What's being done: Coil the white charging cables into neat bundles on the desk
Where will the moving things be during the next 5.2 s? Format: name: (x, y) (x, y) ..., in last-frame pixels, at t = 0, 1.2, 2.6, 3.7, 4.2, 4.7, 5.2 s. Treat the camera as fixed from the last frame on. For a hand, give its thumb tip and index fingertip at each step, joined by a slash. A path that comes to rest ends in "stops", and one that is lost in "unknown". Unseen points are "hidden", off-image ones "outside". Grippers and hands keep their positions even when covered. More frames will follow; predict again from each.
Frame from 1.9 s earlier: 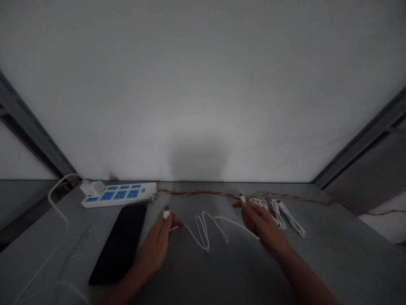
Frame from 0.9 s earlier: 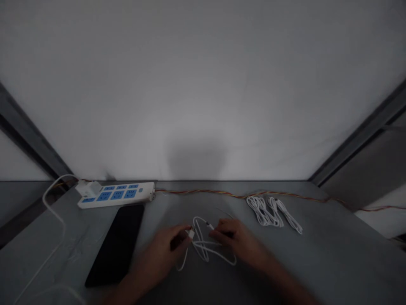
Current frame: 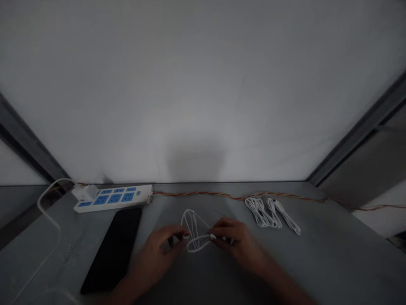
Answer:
left hand: (183, 238)/(188, 233) (187, 243)/(189, 242) (188, 244)/(192, 242) (182, 237)/(186, 234) (172, 228)/(172, 220) (167, 229)/(168, 232) (174, 236)/(181, 225)
right hand: (210, 237)/(205, 238) (208, 241)/(200, 240) (208, 239)/(202, 239) (211, 230)/(207, 231) (218, 229)/(218, 231) (212, 240)/(206, 243) (211, 233)/(209, 215)

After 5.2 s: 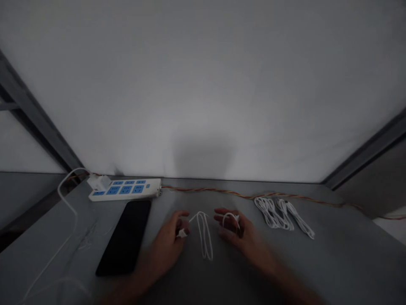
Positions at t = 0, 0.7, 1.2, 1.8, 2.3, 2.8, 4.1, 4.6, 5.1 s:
white charging cable: (205, 233) (206, 221) (206, 224) (214, 233) (203, 240) (205, 229) (204, 247) (204, 245) (217, 261)
left hand: (182, 229)/(190, 219) (179, 209)/(187, 218) (186, 214)/(180, 225) (195, 232)/(192, 230) (200, 233)/(202, 241) (203, 233)/(201, 219) (205, 264)/(219, 236) (215, 251)/(223, 248) (212, 252)/(218, 273)
right hand: (220, 229)/(217, 212) (227, 212)/(233, 222) (233, 206)/(234, 225) (227, 215)/(228, 221) (217, 224)/(210, 237) (209, 230)/(205, 236) (206, 256)/(197, 242) (211, 244)/(204, 227) (211, 246)/(214, 256)

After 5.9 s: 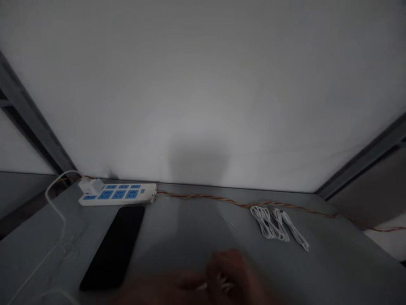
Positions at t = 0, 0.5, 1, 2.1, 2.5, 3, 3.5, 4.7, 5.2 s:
white charging cable: (217, 285) outside (213, 272) (208, 245) (206, 241) (209, 244) (212, 241) (210, 253) (218, 274)
right hand: (212, 279)/(213, 289) (208, 294)/(216, 304) (219, 262)/(209, 250) (201, 247)/(201, 256) (200, 251)/(196, 252) (195, 254)/(199, 266) (205, 244)/(199, 260) (208, 247)/(208, 262) (214, 265)/(213, 265)

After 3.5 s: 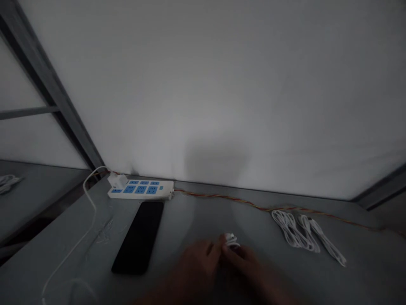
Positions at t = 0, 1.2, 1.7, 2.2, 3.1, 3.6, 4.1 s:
white charging cable: (230, 242) (228, 255) (239, 279) (227, 259) (235, 264) (222, 256) (221, 254)
left hand: (215, 255)/(226, 238) (223, 271)/(235, 248) (230, 277)/(234, 264) (224, 264)/(226, 259) (226, 271)/(228, 260) (224, 261)/(225, 256) (224, 256)/(225, 244)
right hand: (224, 244)/(218, 259) (228, 248)/(228, 263) (235, 267)/(233, 266) (229, 272)/(221, 271) unknown

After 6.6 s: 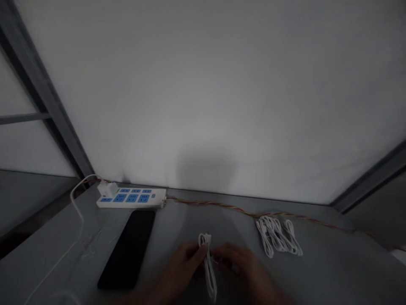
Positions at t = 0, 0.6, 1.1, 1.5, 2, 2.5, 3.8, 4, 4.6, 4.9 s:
white charging cable: (208, 264) (210, 266) (203, 262) (201, 257) (197, 252) (183, 240) (186, 243) (188, 245) (191, 243) (192, 244)
thin twist tie: hidden hidden (213, 257) (213, 254) (215, 250) (215, 244) (213, 245) (214, 251) (216, 251) (213, 256)
left hand: (208, 243)/(211, 252) (216, 262)/(219, 258) (216, 273)/(210, 258) (209, 264)/(210, 253) (200, 253)/(207, 248) (196, 239)/(196, 231) (202, 240)/(197, 252) (202, 242)/(199, 253) (203, 246)/(201, 252) (204, 249)/(201, 254)
right hand: (215, 261)/(206, 259) (218, 255)/(216, 263) (218, 255)/(216, 262) (220, 253)/(217, 261) (220, 252)/(218, 259) (228, 244)/(226, 252) (225, 248)/(224, 257) (226, 249)/(225, 259) (228, 245)/(225, 252) (221, 256)/(214, 246)

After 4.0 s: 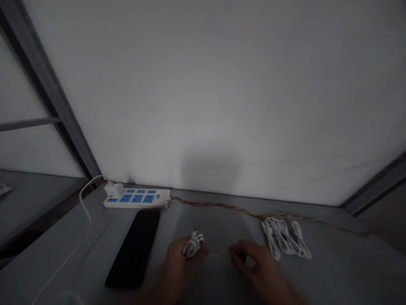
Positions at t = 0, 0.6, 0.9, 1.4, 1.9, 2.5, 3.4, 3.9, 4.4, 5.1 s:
white charging cable: (193, 246) (195, 243) (197, 244) (196, 243) (190, 237) (195, 232) (179, 226) (175, 242) stops
white charging cable: (301, 240) (301, 240) (301, 240) (301, 240) (301, 240) (301, 240) (267, 218) (213, 244) (217, 261) (224, 270)
left hand: (207, 242)/(203, 253) (208, 247)/(206, 253) (208, 250)/(206, 254) (209, 249)/(207, 251) (208, 244)/(206, 244) (190, 241)/(192, 218) (197, 249)/(205, 236) (214, 254)/(218, 252) (216, 261)/(217, 260) (222, 273)/(229, 266)
right hand: (231, 250)/(230, 260) (232, 247)/(230, 253) (226, 258)/(219, 247) (221, 255)/(220, 261) (222, 247)/(221, 255) (249, 219)/(253, 210) (270, 217)/(269, 218) (219, 254)/(215, 253) (221, 258)/(218, 262) (226, 268)/(223, 266)

